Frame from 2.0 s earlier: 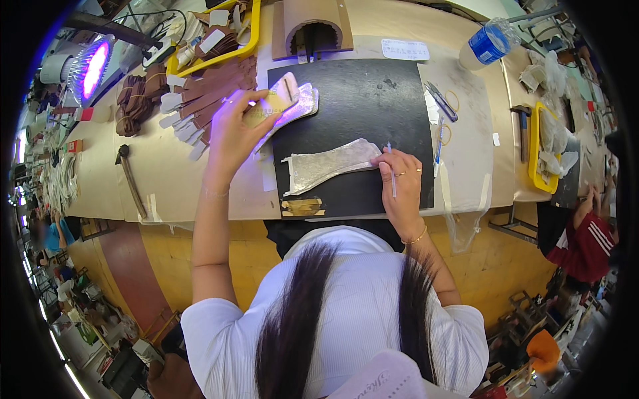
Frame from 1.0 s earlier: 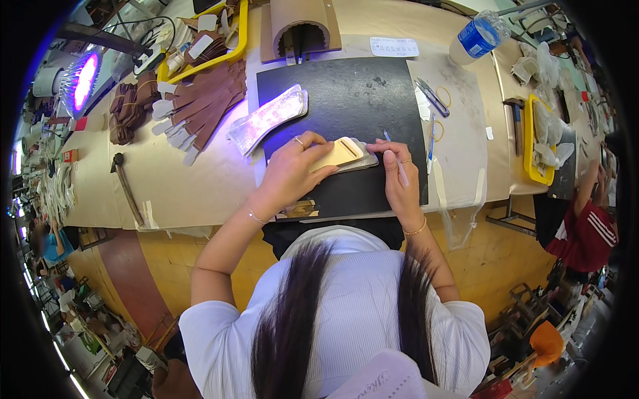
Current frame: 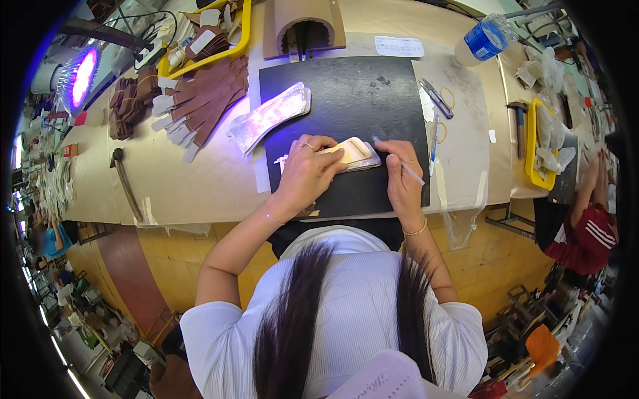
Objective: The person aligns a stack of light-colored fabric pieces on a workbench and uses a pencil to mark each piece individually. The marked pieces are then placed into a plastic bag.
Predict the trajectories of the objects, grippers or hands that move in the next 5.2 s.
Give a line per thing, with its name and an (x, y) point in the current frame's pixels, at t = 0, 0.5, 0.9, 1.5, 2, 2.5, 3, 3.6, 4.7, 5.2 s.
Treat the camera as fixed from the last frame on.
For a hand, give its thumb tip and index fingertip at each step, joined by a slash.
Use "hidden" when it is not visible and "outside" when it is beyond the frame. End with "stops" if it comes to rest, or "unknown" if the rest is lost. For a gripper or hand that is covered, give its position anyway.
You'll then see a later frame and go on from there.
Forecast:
yellow slotted cardboard template: (341, 154) (339, 154) (341, 153) (275, 113) (318, 133) (343, 156) (344, 156) (346, 156) (241, 115) (319, 147)
thin translucent marking pen: (399, 162) (388, 166) (411, 170) (388, 168) (400, 166) (399, 165) (386, 174) (405, 176) (378, 174) (385, 151)
silvery fabric piece: (348, 164) (348, 164) (348, 164) (273, 121) (270, 113) stops
silvery fabric piece: hidden hidden hidden (343, 167) (343, 167) (343, 167) (343, 167) (343, 167) (233, 140) (319, 158)
left hand: (341, 166)/(341, 153) (343, 166)/(342, 154) (341, 165)/(337, 147) (277, 129)/(269, 110) (311, 149)/(307, 135) (339, 170)/(341, 157) (339, 169)/(342, 155) (341, 169)/(343, 157) (240, 119)/(230, 104) (318, 163)/(307, 143)
right hand: (387, 152)/(377, 146) (367, 158)/(370, 157) (390, 158)/(387, 160) (371, 162)/(368, 152) (388, 161)/(382, 149) (388, 159)/(381, 152) (368, 164)/(366, 156) (383, 166)/(383, 168) (362, 171)/(360, 158) (355, 151)/(367, 151)

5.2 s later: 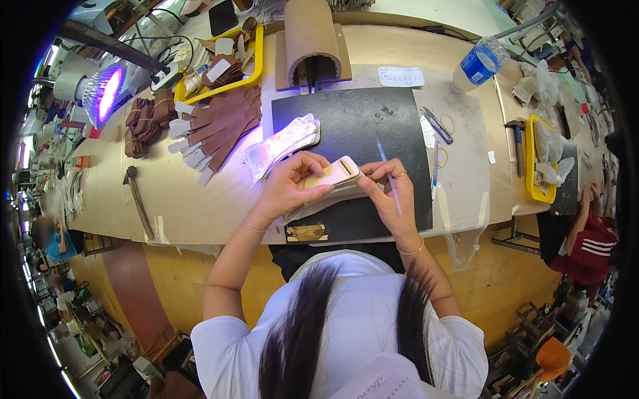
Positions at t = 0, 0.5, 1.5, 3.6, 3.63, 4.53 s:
yellow slotted cardboard template: (329, 175) (311, 162) (201, 137) (342, 193) (342, 193) (331, 180)
thin translucent marking pen: (389, 178) (382, 189) (355, 182) (378, 217) (376, 217) (382, 195)
silvery fabric piece: (329, 186) (308, 173) (279, 145) hidden hidden hidden
silvery fabric piece: (326, 199) (326, 199) (313, 179) (343, 192) stops
left hand: (327, 190)/(317, 171) (311, 178)/(300, 157) (202, 155)/(182, 135) (337, 207)/(341, 194) (337, 207)/(341, 193) (323, 194)/(320, 180)
right hand: (361, 179)/(373, 178) (362, 191)/(371, 190) (348, 187)/(345, 178) (364, 202)/(364, 198) (363, 201)/(363, 197) (371, 184)/(368, 179)

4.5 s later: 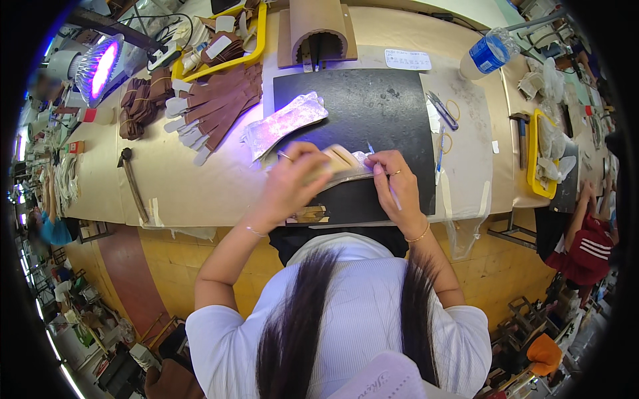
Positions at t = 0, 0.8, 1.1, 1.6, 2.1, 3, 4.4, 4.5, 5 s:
yellow slotted cardboard template: (333, 161) (345, 166) (349, 165) (346, 166) (351, 167) (353, 168) (358, 164) (352, 161) (287, 126)
thin translucent marking pen: (385, 178) (396, 175) (396, 174) (387, 182) (399, 193) (404, 179) (412, 178) (413, 174) (391, 180)
silvery fabric piece: hidden hidden hidden hidden hidden (361, 173) (361, 173) (356, 173) (273, 152)
left hand: (325, 175)/(323, 160) (342, 180)/(343, 167) (346, 179)/(346, 167) (347, 180)/(348, 169) (346, 178)/(346, 166) (348, 181)/(348, 169) (352, 176)/(350, 162) (349, 173)/(347, 157) (283, 143)/(281, 129)
right hand: (375, 166)/(372, 160) (387, 165)/(384, 157) (386, 164)/(383, 157) (371, 170)/(371, 168) (386, 175)/(385, 176) (394, 166)/(393, 163) (395, 167)/(396, 162) (401, 163)/(399, 156) (373, 171)/(377, 163)

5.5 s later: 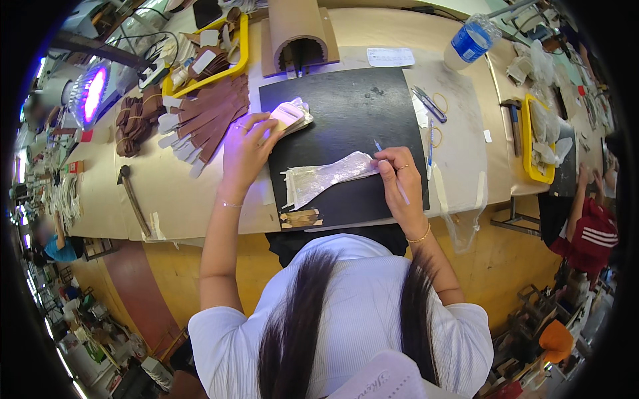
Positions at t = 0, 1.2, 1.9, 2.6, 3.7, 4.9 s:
yellow slotted cardboard template: (280, 120) (347, 166) (340, 166) (265, 117) (356, 168) (358, 170)
thin translucent marking pen: (392, 173) (387, 176) (392, 174) (391, 174) (404, 173) (409, 174)
silvery fabric piece: (329, 176) (329, 176) (329, 176) (273, 131) stops
left hand: (280, 135)/(275, 123) (349, 180)/(347, 170) (340, 182)/(336, 168) (269, 130)/(262, 118) (353, 181)/(354, 168) (354, 182)/(354, 172)
right hand: (379, 160)/(378, 157) (365, 161)/(370, 166) (378, 161)/(378, 154) (377, 162)/(378, 155) (391, 156)/(386, 156) (398, 160)/(392, 158)

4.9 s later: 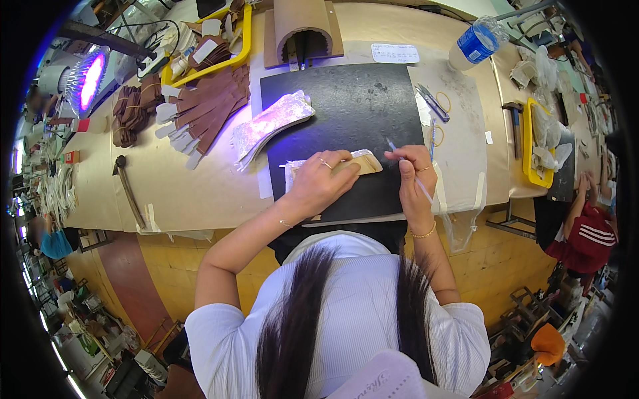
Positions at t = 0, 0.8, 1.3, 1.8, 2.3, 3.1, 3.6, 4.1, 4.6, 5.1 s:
yellow slotted cardboard template: (357, 166) (352, 163) (354, 167) (250, 123) (315, 154) (344, 165) (345, 166) (345, 166) (347, 166) (341, 176)
thin translucent marking pen: (410, 172) (405, 171) (405, 164) (390, 170) (401, 170) (395, 173) (386, 175) (401, 180) (397, 170) (393, 171)
silvery fabric piece: (334, 165) (334, 165) (334, 165) (266, 127) (272, 122) stops
left hand: (353, 178)/(354, 167) (347, 177)/(352, 160) (346, 182)/(352, 165) (264, 139)/(254, 118) (316, 168)/(310, 151) (344, 180)/(344, 168) (345, 180)/(345, 168) (344, 179)/(346, 168) (343, 178)/(346, 160) (344, 184)/(346, 176)
right hand: (399, 157)/(393, 155) (392, 158)/(388, 154) (399, 150)/(380, 151) (377, 157)/(370, 157) (393, 158)/(384, 153) (386, 157)/(380, 152) (367, 159)/(368, 165) (378, 163)/(382, 165) (385, 158)/(381, 152) (382, 161)/(375, 153)

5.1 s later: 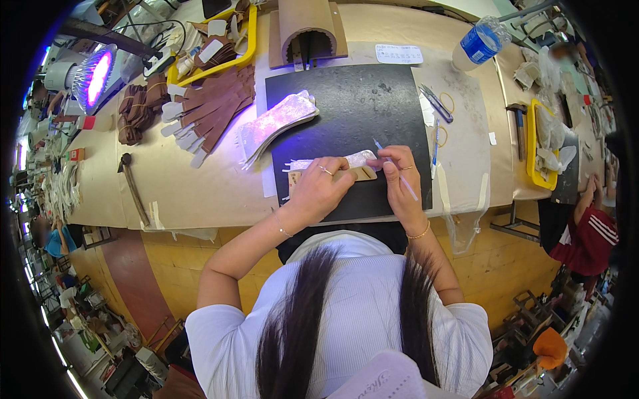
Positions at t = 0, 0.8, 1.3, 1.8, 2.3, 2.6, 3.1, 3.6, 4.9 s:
yellow slotted cardboard template: (344, 176) (294, 119) (348, 167) (348, 166) (349, 166) (348, 166) (324, 145) (295, 115) (353, 173)
thin translucent marking pen: (396, 171) (401, 172) (398, 170) (396, 172) (385, 178) (402, 177) (397, 172) (400, 174) (404, 175)
silvery fabric piece: (344, 162) (283, 114) (274, 122) stops
silvery fabric piece: hidden (336, 170) (336, 170) (336, 170) (336, 170) (336, 170) (320, 152) (259, 110) (269, 105)
left hand: (348, 183)/(350, 176) (295, 141)/(291, 127) (343, 181)/(347, 168) (345, 180)/(349, 167) (345, 179)/(349, 167) (346, 179)/(349, 168) (321, 162)/(318, 151) (297, 133)/(296, 123) (351, 188)/(354, 176)
right hand: (385, 161)/(378, 153) (388, 163)/(387, 154) (386, 158)/(383, 152) (382, 158)/(380, 155) (369, 166)/(372, 169) (379, 164)/(382, 162) (380, 161)/(380, 158) (385, 161)/(385, 154) (392, 163)/(387, 155)

